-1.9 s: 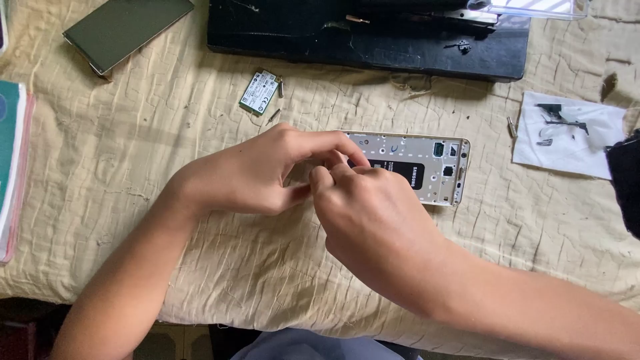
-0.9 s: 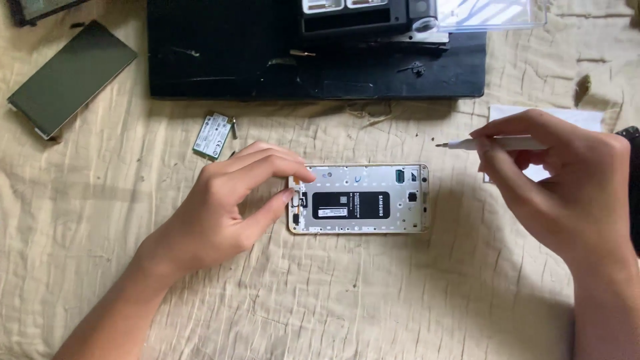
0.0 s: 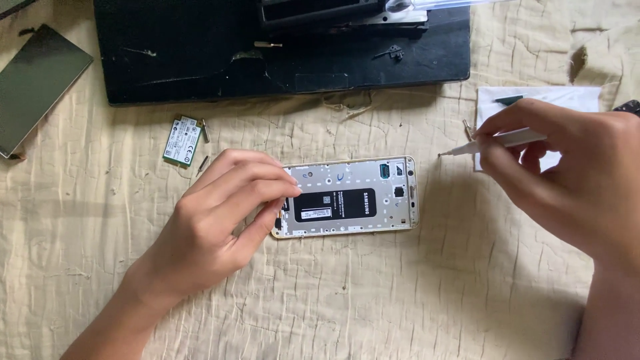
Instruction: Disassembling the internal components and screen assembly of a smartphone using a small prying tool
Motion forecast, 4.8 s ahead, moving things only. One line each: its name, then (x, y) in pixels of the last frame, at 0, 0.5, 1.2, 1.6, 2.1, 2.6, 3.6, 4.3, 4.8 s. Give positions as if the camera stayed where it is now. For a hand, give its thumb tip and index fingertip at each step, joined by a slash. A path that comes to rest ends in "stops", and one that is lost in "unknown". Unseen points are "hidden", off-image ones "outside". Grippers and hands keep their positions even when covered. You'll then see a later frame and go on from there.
white precision screwdriver: (495, 142) (377, 222) (360, 241) (364, 237) (358, 273) (351, 267) (342, 258) (344, 264) (338, 260)
left hand: (286, 205)/(296, 190) (325, 247)/(313, 220) (331, 254)/(325, 245) (316, 237)/(321, 233) (307, 234)/(323, 247) (309, 235)/(310, 269) (311, 234)/(315, 263) (317, 246)/(320, 272) (313, 297)/(322, 204)
right hand: (494, 141)/(483, 148) (389, 218)/(384, 226) (373, 240)/(366, 247) (380, 236)/(371, 238) (365, 284)/(367, 277) (361, 282)/(358, 269) (355, 273)/(358, 255) (358, 279)/(359, 257) (356, 277)/(352, 254)

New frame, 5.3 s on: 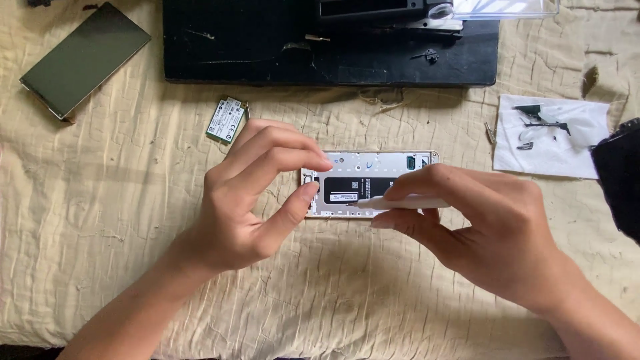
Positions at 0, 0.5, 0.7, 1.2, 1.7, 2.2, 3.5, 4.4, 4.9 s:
opened Samsung phone chassis: (368, 184) (360, 193) (356, 191) (357, 192) (360, 192) (362, 192) (362, 194) (356, 192) (333, 207)
white precision screwdriver: (400, 203) (321, 145) (321, 137) (317, 135) (318, 133) (317, 134) (317, 135) (303, 142) hidden
left hand: (313, 186)/(323, 173) (285, 161)/(305, 131) (316, 168)/(307, 137) (315, 156)/(307, 140) (312, 153)/(306, 138) (313, 155)/(308, 139) (315, 154)/(308, 140) (308, 158)/(311, 153) (294, 139)/(296, 147)
right hand: (379, 224)/(395, 201) (307, 166)/(322, 157) (298, 156)/(325, 151) (294, 152)/(324, 147) (296, 149)/(325, 144) (294, 151)/(327, 146) (293, 152)/(331, 147) (300, 147)/(310, 144) (257, 156)/(327, 152)

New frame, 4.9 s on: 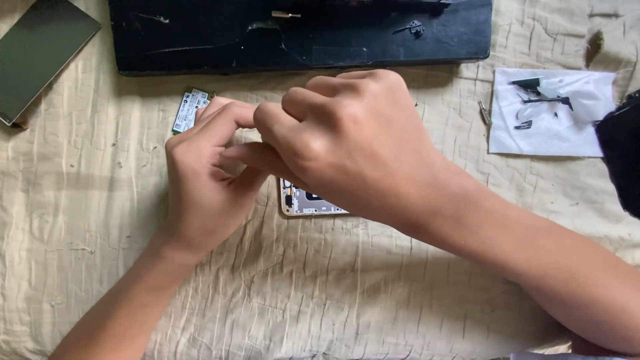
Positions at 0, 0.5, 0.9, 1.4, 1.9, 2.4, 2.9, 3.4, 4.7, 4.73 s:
opened Samsung phone chassis: (320, 201) (323, 200) (331, 188) (322, 192) (323, 195) (331, 192) (336, 186) (328, 195) (354, 206) (353, 205)
white precision screwdriver: hidden hidden hidden (267, 130) hidden hidden hidden hidden (262, 107) (261, 107)
left hand: (268, 130)/(271, 139) (298, 150)/(277, 143) (290, 147)/(292, 138) (284, 145)/(276, 134) (298, 140)/(256, 142) (272, 139)/(274, 148) (262, 137)/(246, 164) (281, 133)/(281, 148) (284, 123)/(278, 132) (285, 124)/(276, 135)
right hand: (222, 153)/(303, 144) (242, 117)/(304, 133) (289, 133)/(283, 142) (237, 145)/(294, 134) (222, 109)/(275, 119) (271, 116)/(251, 127) (256, 116)/(266, 131) (300, 120)/(276, 126) (262, 107)/(283, 115) (262, 108)/(283, 116)

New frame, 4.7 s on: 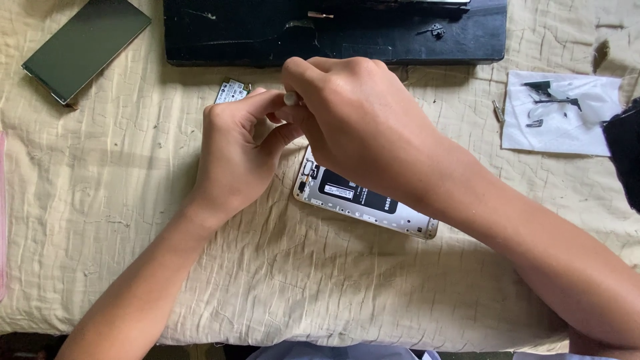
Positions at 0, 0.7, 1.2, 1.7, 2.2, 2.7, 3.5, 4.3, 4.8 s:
white precision screwdriver: (291, 98) (301, 104) (294, 106) (301, 111) (303, 116) (304, 117) (281, 108) (290, 103) (306, 74)
left hand: (309, 116)/(301, 125) (323, 136)/(313, 118) (318, 129)/(301, 127) (325, 133)/(305, 126) (326, 134)/(311, 120) (326, 133)/(309, 121) (280, 109)/(258, 59) (273, 126)/(285, 114) (249, 151)/(240, 131)
right hand: (291, 99)/(311, 106) (290, 103)/(323, 114) (280, 112)/(321, 119) (330, 107)/(311, 116) (338, 105)/(323, 114) (345, 99)/(318, 111) (289, 120)/(318, 126) (312, 115)/(317, 108) (324, 77)/(333, 79)

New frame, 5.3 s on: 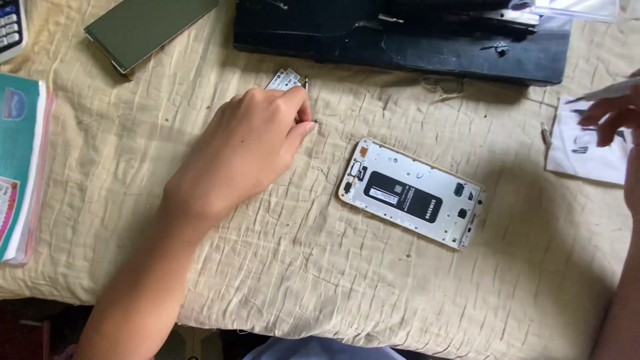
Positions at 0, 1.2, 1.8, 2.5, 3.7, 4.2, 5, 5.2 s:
opened Samsung phone chassis: (411, 194) (432, 188) (494, 178) (500, 174) (505, 166) stops
white precision screwdriver: (608, 92) (576, 110) (577, 110) (556, 116) (488, 183) (491, 182) (495, 184) (500, 180)
metal screwdriver bit: (311, 123) (365, 119) stops
left hand: (309, 131)/(302, 133) (375, 220)/(389, 154) (432, 210)/(440, 146) (407, 197)/(431, 145) (425, 202)/(426, 182) (422, 200)/(415, 180) (413, 179)/(411, 174) (419, 178)/(423, 170)
right hand: (629, 93)/(597, 99) (560, 109)/(572, 108) (564, 113)/(570, 105) (546, 119)/(552, 114) (489, 186)/(477, 185) (491, 186)/(481, 182) (492, 189)/(486, 181) (498, 186)/(488, 178)

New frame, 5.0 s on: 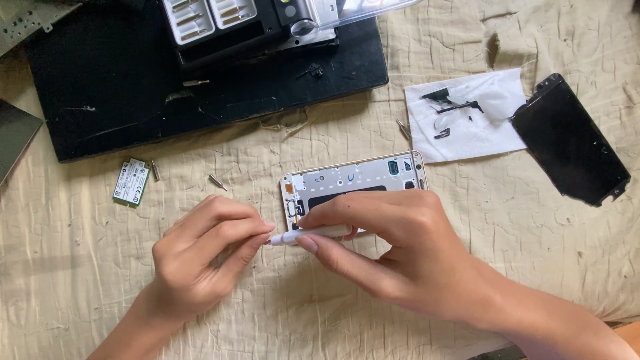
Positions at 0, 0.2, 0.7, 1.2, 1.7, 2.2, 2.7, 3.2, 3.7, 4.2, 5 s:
white precision screwdriver: (310, 234) (311, 230) (307, 226) (291, 234) (279, 247) (275, 256) (272, 252) (271, 250) (292, 245) (272, 249) (265, 253)
left hand: (265, 235)/(267, 227) (270, 233)/(272, 223) (266, 230)/(269, 216) (240, 232)/(259, 226) (234, 239)/(240, 273) (234, 249)/(249, 275) (230, 243)/(251, 266) (234, 247)/(251, 265) (231, 264)/(248, 267) (223, 243)/(239, 271) (227, 241)/(246, 268)
right hand: (303, 245)/(304, 232) (306, 241)/(303, 230) (304, 235)/(301, 226) (305, 246)/(292, 230) (289, 262)/(281, 243) (289, 268)/(284, 251) (291, 263)/(285, 248) (297, 257)/(287, 243) (298, 255)/(292, 235) (286, 266)/(287, 243) (278, 270)/(284, 246)

